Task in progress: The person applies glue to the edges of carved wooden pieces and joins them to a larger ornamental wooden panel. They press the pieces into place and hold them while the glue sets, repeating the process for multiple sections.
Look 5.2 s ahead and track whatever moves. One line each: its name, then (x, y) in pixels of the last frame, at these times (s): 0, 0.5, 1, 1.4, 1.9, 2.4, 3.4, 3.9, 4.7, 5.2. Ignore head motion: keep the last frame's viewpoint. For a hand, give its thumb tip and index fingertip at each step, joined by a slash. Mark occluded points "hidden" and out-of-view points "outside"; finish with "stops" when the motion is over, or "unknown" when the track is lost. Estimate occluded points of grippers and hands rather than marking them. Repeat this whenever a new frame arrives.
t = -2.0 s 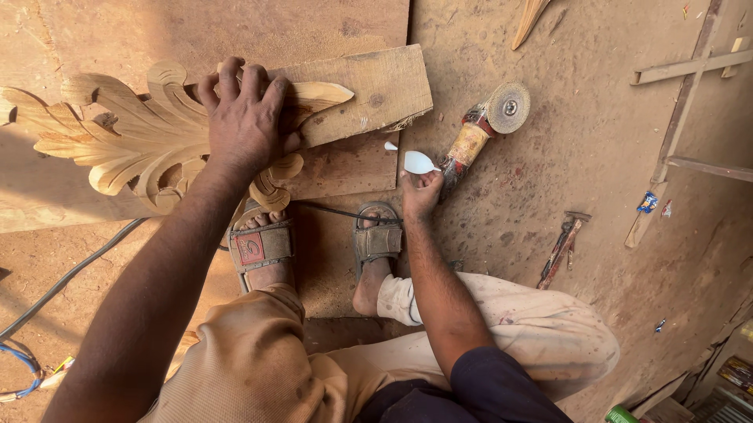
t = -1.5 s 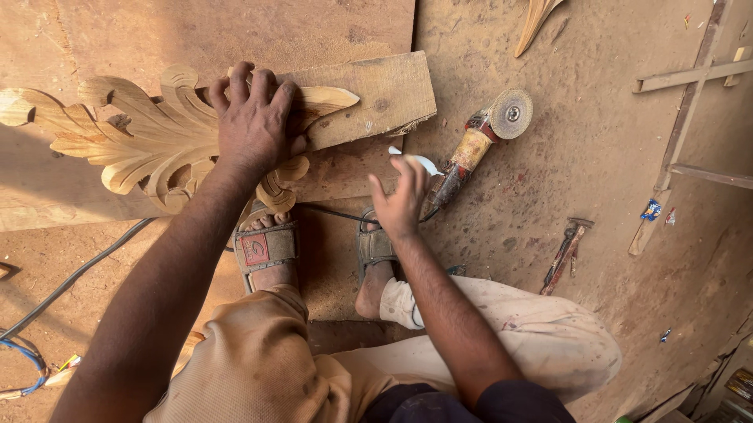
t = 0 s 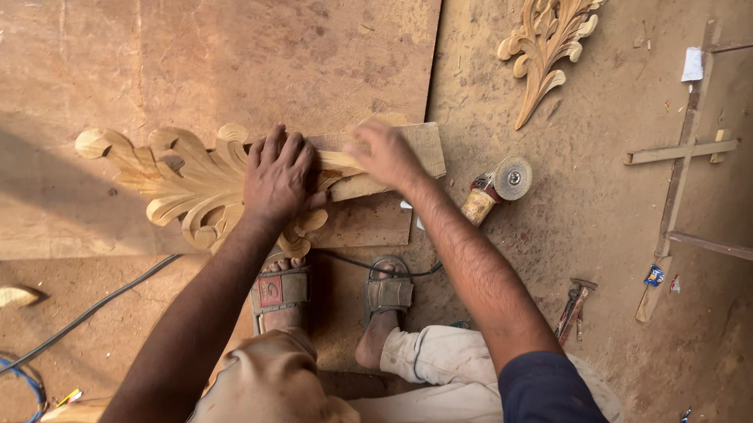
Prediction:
large carved wooden leaf panel: (214, 184) (217, 187) (217, 183) (226, 191) (220, 193) (229, 200) (223, 193) (228, 195) (238, 187) (243, 189)
left hand: (324, 198)/(308, 140) (329, 202)/(316, 148) (332, 198)/(317, 153) (327, 207)/(316, 157) (327, 206)/(316, 156) (334, 210)/(320, 162) (335, 206)/(322, 154) (333, 205)/(320, 153) (337, 199)/(321, 150) (341, 197)/(323, 149)
right hand: (351, 146)/(354, 129) outside unknown

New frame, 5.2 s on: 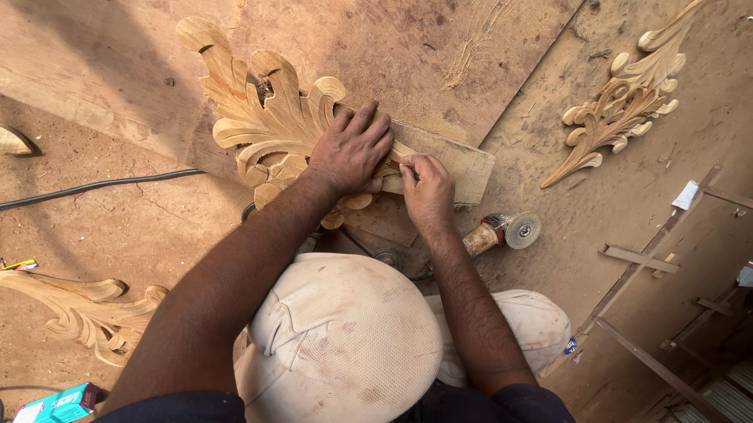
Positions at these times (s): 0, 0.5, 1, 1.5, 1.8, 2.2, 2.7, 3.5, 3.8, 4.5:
large carved wooden leaf panel: (288, 129) (289, 129) (288, 127) (290, 126) (293, 124) (286, 133) (275, 138) (271, 126) (279, 138) (282, 142)
right hand: (404, 167)/(404, 162) (409, 171)/(410, 165) (408, 171)/(412, 166) (419, 164)/(422, 159) (487, 86)/(486, 75) (516, 12)/(545, 0) (446, 84)/(468, 39) (455, 161)/(431, 147) (443, 165)/(436, 129) (430, 126)/(452, 86)

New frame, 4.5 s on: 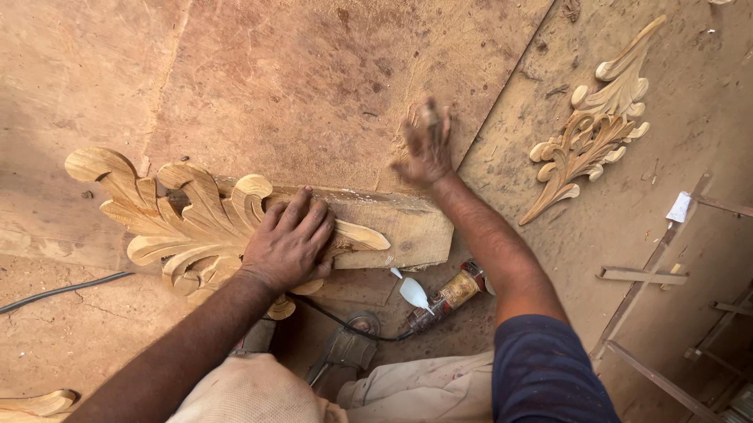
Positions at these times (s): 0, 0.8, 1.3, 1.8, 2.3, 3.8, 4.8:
large carved wooden leaf panel: (219, 233) (217, 230) (218, 220) (221, 220) (226, 225) (217, 213) (213, 208)
left hand: (327, 254)/(327, 207) (325, 253)/(326, 204) (328, 249)/(330, 201) (329, 251)/(330, 198) (329, 251)/(330, 200) (332, 241)/(332, 186) (320, 247)/(331, 184)
right hand: (389, 163)/(402, 121) (403, 187)/(385, 158) (409, 169)/(403, 130) (398, 107)/(428, 59) (408, 116)/(415, 81) (331, 220)/(337, 220) (345, 223)/(343, 219)

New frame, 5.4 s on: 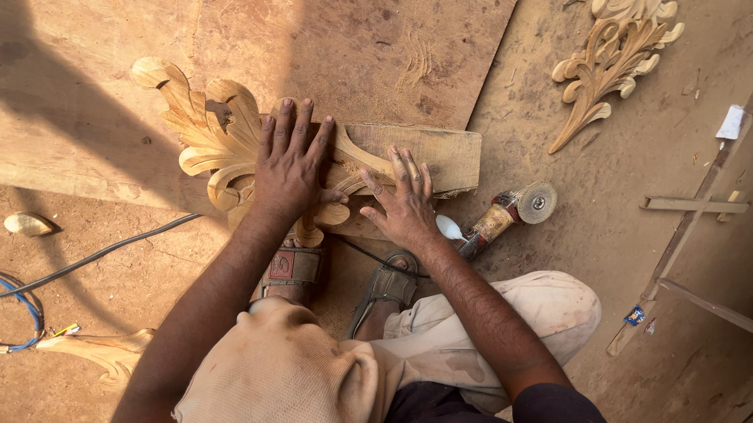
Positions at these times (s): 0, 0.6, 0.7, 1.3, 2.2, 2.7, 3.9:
right hand: (361, 212)/(361, 172) (372, 196)/(381, 185) (376, 197)/(386, 189) (363, 210)/(359, 172) (354, 221)/(354, 178) (370, 211)/(376, 168) (367, 226)/(383, 184)

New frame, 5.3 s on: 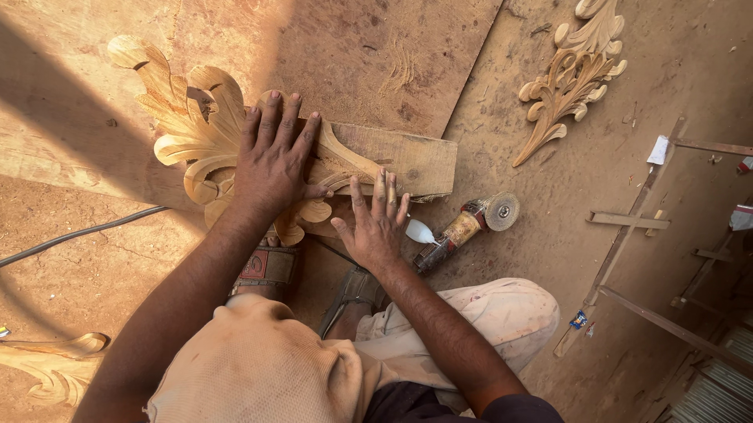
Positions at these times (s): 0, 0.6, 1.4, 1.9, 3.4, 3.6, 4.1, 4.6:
large carved wooden leaf panel: (238, 145) (233, 140) (242, 157) (237, 156) (265, 153) (252, 156) (229, 159) (213, 166)
left hand: (327, 201)/(315, 115) (329, 209)/(336, 123) (332, 207)/(331, 123) (185, 124)/(110, 96) (161, 135)/(153, 133) (144, 133)/(145, 134) (122, 124)/(120, 125) (134, 128)/(123, 131)
right hand: (333, 220)/(354, 177) (369, 198)/(387, 167) (373, 192)/(383, 169) (369, 190)/(378, 168) (371, 168)/(376, 146) (365, 162)/(369, 139) (352, 177)/(356, 156) (351, 193)/(359, 174)

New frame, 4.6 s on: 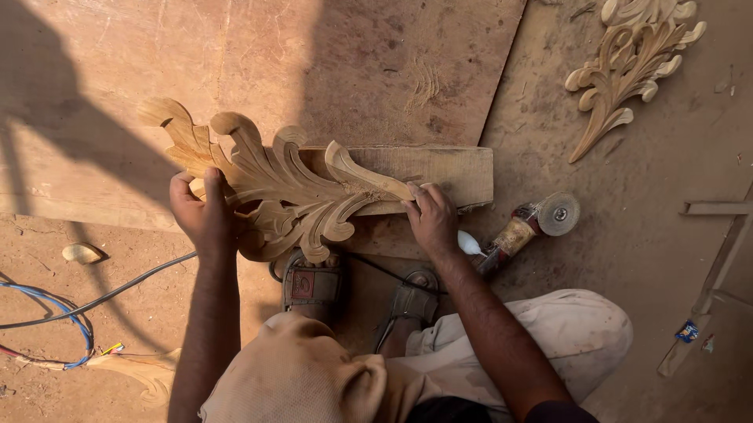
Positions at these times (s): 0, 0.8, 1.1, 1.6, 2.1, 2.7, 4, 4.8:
large carved wooden leaf panel: (277, 192) (280, 188) (271, 189) (258, 193) (294, 218) (283, 234) (259, 157) outside
left hand: (212, 168)/(205, 172) (217, 168)/(208, 172) (198, 172)/(203, 181) (191, 204)/(188, 175) (247, 243)/(215, 218) (256, 231)/(219, 232) (172, 137)/(179, 134) unknown
right hand: (404, 202)/(410, 182) (405, 203)/(410, 182) (406, 205)/(413, 186) (403, 200)/(410, 181) (402, 201)/(406, 187) (406, 197)/(407, 186) (423, 192)/(424, 183) outside/(722, 386)

